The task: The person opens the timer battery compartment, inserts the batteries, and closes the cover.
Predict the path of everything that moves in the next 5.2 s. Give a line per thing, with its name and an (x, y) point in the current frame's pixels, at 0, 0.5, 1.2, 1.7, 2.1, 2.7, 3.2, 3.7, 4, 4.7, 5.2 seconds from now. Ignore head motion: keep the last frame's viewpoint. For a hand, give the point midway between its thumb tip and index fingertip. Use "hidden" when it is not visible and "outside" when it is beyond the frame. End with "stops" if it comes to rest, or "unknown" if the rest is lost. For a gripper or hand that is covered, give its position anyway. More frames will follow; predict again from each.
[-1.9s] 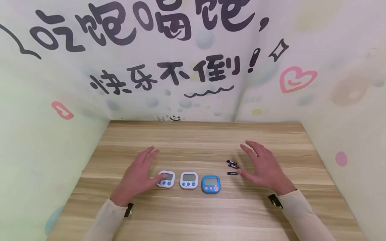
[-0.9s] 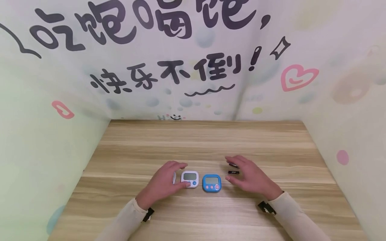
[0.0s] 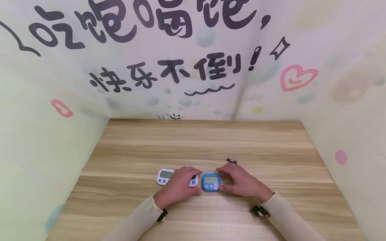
blue digital timer: (211, 182) (211, 183) (211, 183) (211, 182) (212, 180) (210, 176) (210, 176) (210, 175) stops
left hand: (201, 182) (204, 183) (205, 182) (206, 181) (205, 179) (203, 176) (204, 175) (203, 173) (202, 173) (203, 173) (204, 171)

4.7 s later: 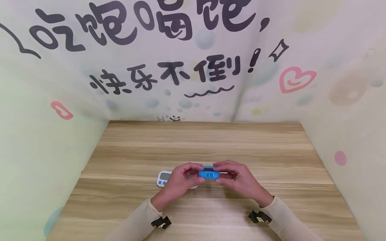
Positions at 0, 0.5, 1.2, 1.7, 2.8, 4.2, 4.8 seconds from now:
blue battery cover: hidden (210, 167) (210, 168) (217, 174) (218, 177) (218, 179) (220, 176)

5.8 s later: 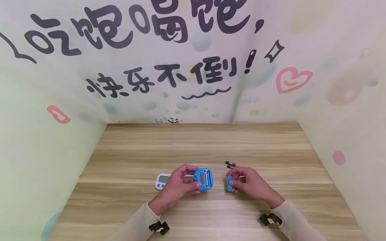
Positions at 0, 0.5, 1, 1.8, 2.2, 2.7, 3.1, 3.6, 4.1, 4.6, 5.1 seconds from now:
blue battery cover: (230, 183) (231, 191) (230, 194) stops
black AAA battery: (228, 174) (228, 174) (228, 174) (228, 174) (229, 175) (229, 176) (227, 173) (224, 173) (220, 171) (215, 176) (213, 178)
right hand: (227, 180) (228, 189) (227, 190) (229, 174) (228, 176) (228, 178) (226, 176) (220, 172) (217, 174) (212, 179) (210, 182)

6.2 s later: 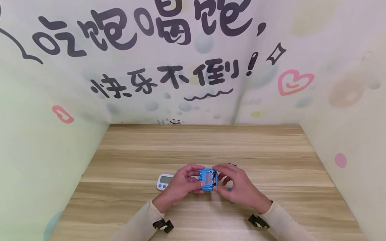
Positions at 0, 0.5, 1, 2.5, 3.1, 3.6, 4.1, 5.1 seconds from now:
blue battery cover: (230, 189) (230, 189) (230, 189) (230, 189) (232, 195) (232, 193) (231, 187) (219, 180)
right hand: (212, 179) (213, 181) (214, 180) (227, 187) (229, 197) (228, 196) (226, 189) (216, 177)

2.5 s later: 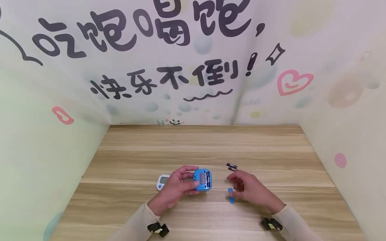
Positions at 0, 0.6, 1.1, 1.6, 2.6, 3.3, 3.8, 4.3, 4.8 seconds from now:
blue digital timer: (203, 180) (203, 180) (204, 180) (205, 182) (208, 181) stops
blue battery cover: (231, 195) (231, 195) (231, 193) (229, 188) (217, 180) (217, 182) (218, 182) (217, 181) (214, 180)
left hand: (198, 176) (198, 176) (199, 176) (200, 177) (203, 177) stops
right hand: (227, 187) (228, 197) (228, 196) (226, 189) (216, 178) (215, 180) stops

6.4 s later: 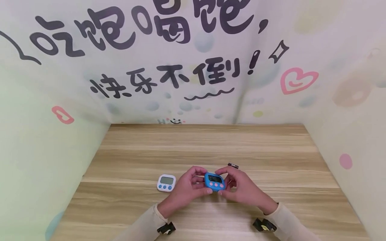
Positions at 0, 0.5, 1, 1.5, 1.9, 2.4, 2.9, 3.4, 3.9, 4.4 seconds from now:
blue digital timer: (215, 181) (213, 185) (211, 187) (210, 189) (207, 191) stops
white digital timer: (194, 183) (194, 183) (194, 183) (194, 183) (194, 183) (189, 184) (189, 185) (190, 184) (194, 182) (202, 183)
left hand: (209, 181) (211, 183) (210, 186) (210, 187) (206, 183) (188, 182) (186, 185) (186, 184) (191, 182) (199, 182)
right hand: (216, 183) (216, 185) (215, 188) (214, 188) (211, 185) (200, 183) (194, 185) (194, 183) (199, 182) (207, 182)

